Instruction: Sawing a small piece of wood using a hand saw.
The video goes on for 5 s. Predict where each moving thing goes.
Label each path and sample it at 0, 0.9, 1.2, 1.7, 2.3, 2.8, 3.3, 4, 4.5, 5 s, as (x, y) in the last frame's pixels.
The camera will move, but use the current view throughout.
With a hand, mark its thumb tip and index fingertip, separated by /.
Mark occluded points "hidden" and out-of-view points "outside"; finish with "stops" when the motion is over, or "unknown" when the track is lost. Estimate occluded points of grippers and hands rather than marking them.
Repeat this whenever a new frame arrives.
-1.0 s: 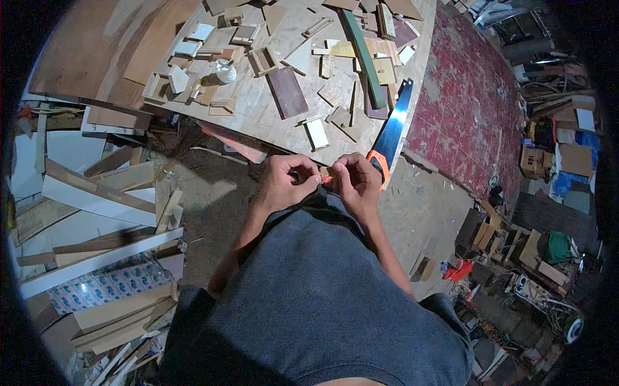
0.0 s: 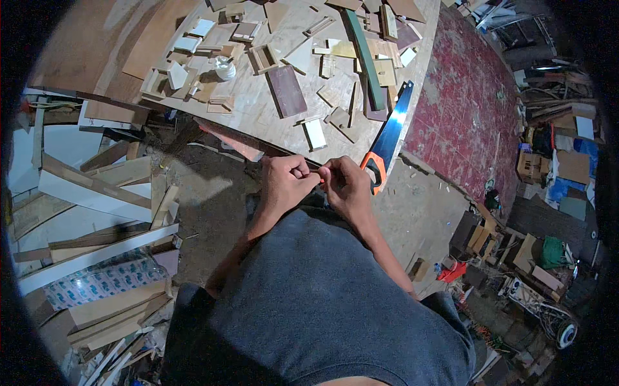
small thin wood piece: (320, 171) (318, 174) (320, 173) (318, 170) (315, 168) (311, 167) (338, 168) (373, 173) (380, 175) (343, 148)
left hand: (315, 175)/(304, 176) (309, 179)/(304, 176) (312, 179)/(306, 176) (313, 175)/(306, 172) (316, 170)/(304, 173) (312, 168)/(300, 174) (294, 163)/(293, 173) (370, 176)/(367, 173) (374, 175)/(371, 175) (338, 146)/(336, 148)
right hand: (323, 171)/(328, 168) (329, 166)/(329, 168) (328, 167)/(331, 168) (324, 169)/(331, 166) (319, 173)/(323, 165) (316, 166)/(322, 165) (346, 161)/(346, 163) (379, 167)/(376, 168) (389, 169)/(389, 169) (352, 143)/(354, 144)

